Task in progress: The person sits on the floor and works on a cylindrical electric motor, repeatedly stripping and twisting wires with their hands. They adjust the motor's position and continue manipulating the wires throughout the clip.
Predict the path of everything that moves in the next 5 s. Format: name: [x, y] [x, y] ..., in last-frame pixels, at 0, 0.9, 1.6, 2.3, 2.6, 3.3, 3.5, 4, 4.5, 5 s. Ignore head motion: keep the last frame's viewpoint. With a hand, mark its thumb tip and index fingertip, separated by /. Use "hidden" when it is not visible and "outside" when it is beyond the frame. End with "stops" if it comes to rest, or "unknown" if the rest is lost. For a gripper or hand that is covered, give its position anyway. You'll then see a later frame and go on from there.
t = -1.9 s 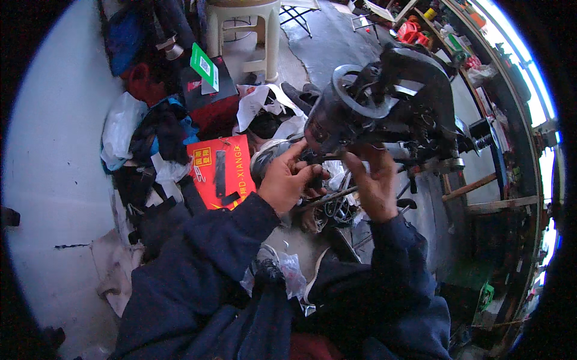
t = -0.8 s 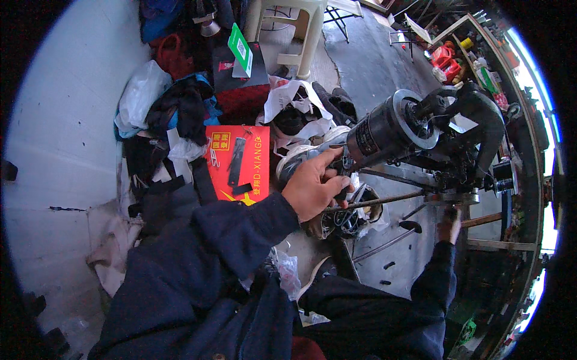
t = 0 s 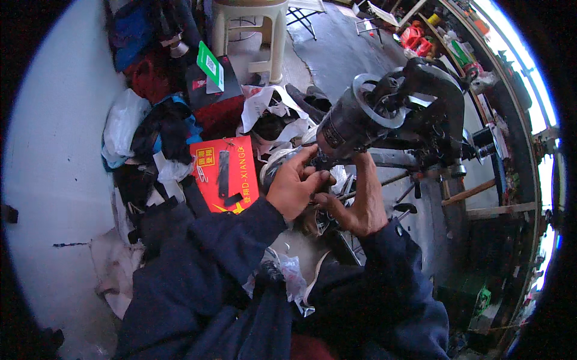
left hand: [326, 173]/[322, 146] [320, 173]/[322, 152] [320, 174]/[318, 154] [319, 178]/[312, 157] [321, 180]/[316, 175] [327, 178]/[322, 185] [324, 181]/[318, 187] [321, 178]/[316, 183] [324, 177]/[320, 177] [320, 176]/[319, 175]
right hand: [323, 196]/[347, 149] [390, 174]/[387, 171] [444, 180]/[444, 174] [457, 177]/[457, 171] [412, 189]/[414, 185] [408, 190]/[408, 189] [430, 182]/[428, 174] [403, 192]/[402, 186] [417, 188]/[418, 183] [444, 181]/[443, 176]

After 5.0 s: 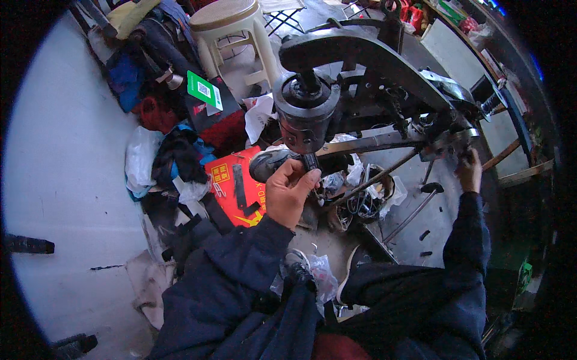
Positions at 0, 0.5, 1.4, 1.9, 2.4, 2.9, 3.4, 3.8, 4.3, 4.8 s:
right hand: [462, 151]/[461, 147] [473, 147]/[473, 142] [421, 167]/[421, 161] [424, 171]/[427, 163] [444, 162]/[444, 158] [467, 146]/[465, 144] [474, 145]/[473, 142] [436, 164]/[435, 159] [420, 170]/[420, 167] [429, 168]/[431, 164]

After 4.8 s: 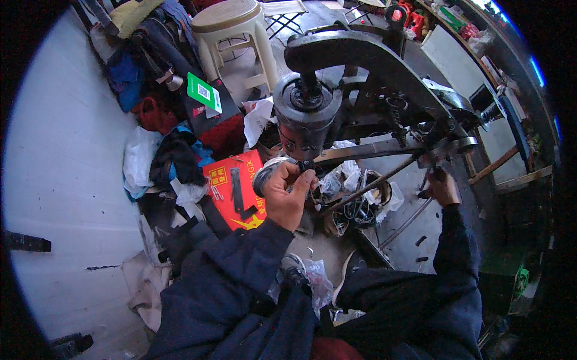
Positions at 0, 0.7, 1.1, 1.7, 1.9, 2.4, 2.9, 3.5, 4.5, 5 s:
grey and black sneaker: [277, 169] [276, 169] [276, 167] [274, 168] [277, 166] [281, 170] [294, 172] stops
left hand: [311, 171]/[306, 176] [309, 171]/[304, 178] [310, 168]/[302, 177] [310, 167]/[302, 176] [309, 167]/[300, 171] [309, 167]/[306, 152] [308, 166]/[308, 149] [308, 167]/[308, 152] [309, 167]/[309, 154] [288, 166]/[296, 151]
right hand: [426, 175]/[428, 171] [418, 176]/[418, 174] [453, 160]/[453, 155] [444, 167]/[444, 164] [427, 174]/[425, 173] [420, 176]/[421, 174] [444, 169]/[447, 159] [454, 164]/[454, 158] [463, 164]/[465, 154] [418, 176]/[420, 168]

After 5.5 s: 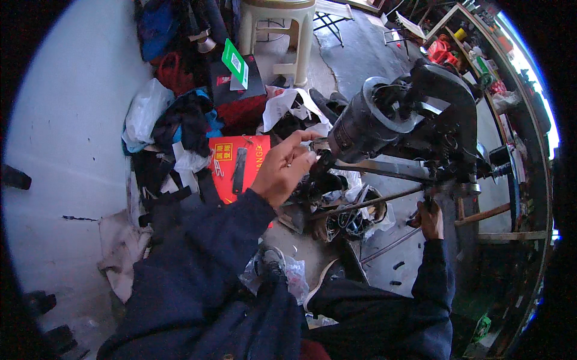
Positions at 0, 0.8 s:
grey and black sneaker: [308, 178] [295, 164]
left hand: [312, 160]/[318, 138] [347, 198]/[316, 133]

